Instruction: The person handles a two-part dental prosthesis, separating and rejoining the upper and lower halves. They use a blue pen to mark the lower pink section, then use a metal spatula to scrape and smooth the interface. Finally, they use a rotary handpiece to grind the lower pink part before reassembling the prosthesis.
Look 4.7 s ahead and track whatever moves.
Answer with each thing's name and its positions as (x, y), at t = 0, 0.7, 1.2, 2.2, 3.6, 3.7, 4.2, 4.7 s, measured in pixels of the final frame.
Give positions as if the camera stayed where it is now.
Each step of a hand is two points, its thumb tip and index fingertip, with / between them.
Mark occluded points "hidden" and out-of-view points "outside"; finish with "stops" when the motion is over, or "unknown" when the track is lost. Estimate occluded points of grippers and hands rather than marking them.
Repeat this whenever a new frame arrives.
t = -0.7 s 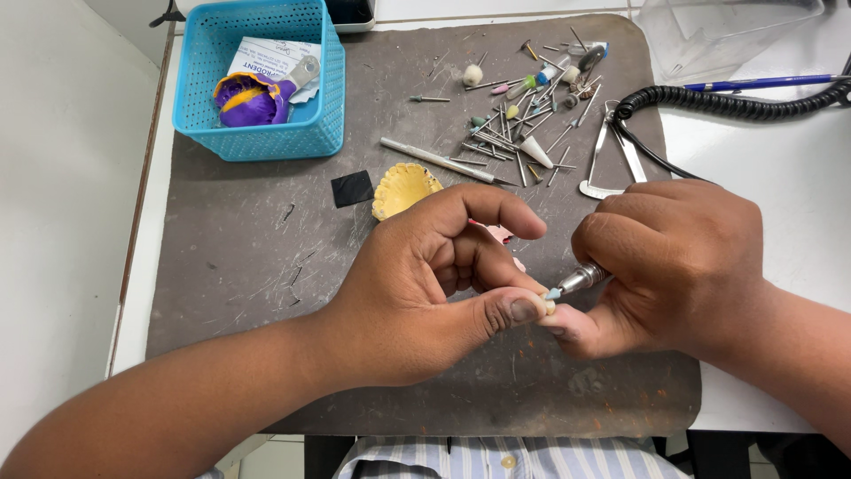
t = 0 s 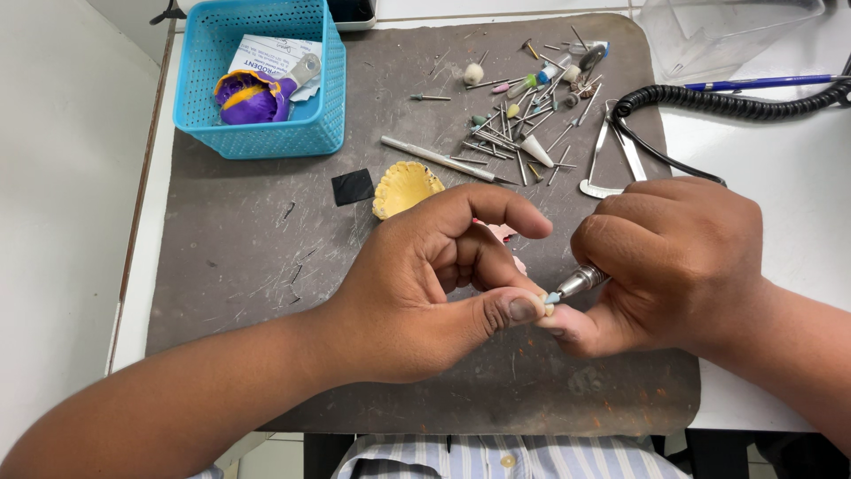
rotary dental handpiece: (585, 278) (583, 277) (582, 279) (592, 277) (595, 216) (563, 216) stops
small tooth crown: (548, 309) (548, 310) (548, 311) (546, 302) (503, 201) (512, 217) hidden hidden
left hand: (531, 310)/(537, 229) (534, 315)/(541, 231) (533, 317)/(540, 234) (529, 310)/(526, 231) (491, 220)/(472, 131) (498, 231)/(486, 134) (521, 264)/(520, 129) (500, 307)/(513, 207)
right hand: (525, 310)/(611, 270) (523, 309)/(601, 266) (526, 310)/(601, 266) (529, 309)/(612, 266) (575, 237)/(570, 187) (563, 247)/(561, 184) (534, 275)/(549, 249) (577, 203)/(600, 188)

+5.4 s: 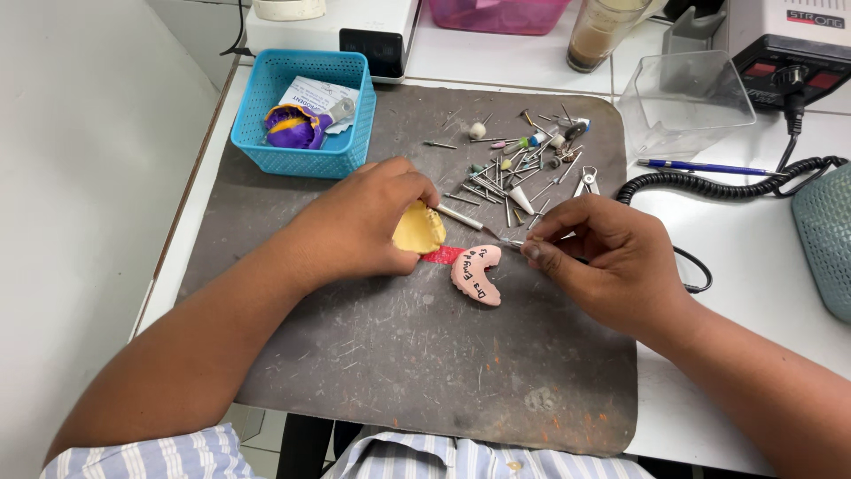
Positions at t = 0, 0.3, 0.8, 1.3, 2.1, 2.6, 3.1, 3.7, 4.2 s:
yellow dental cast: (418, 230) (438, 219) (483, 247) (491, 265) (498, 262) (490, 285) (478, 276) (497, 270) (445, 197)
left hand: (412, 257)/(430, 201) (451, 260)/(456, 190) (491, 293)/(508, 184) (493, 290)/(532, 202) (509, 304)/(524, 218) (496, 303)/(509, 264) (486, 307)/(496, 271) (466, 238)/(520, 234) (398, 170)/(469, 160)
right hand: (535, 252)/(540, 240) (541, 244)/(541, 230) (503, 266)/(517, 248) (496, 260)/(517, 247) (526, 277)/(539, 249) (518, 321)/(547, 292) (499, 328)/(520, 289) (531, 300)/(554, 249) (479, 322)/(467, 254)

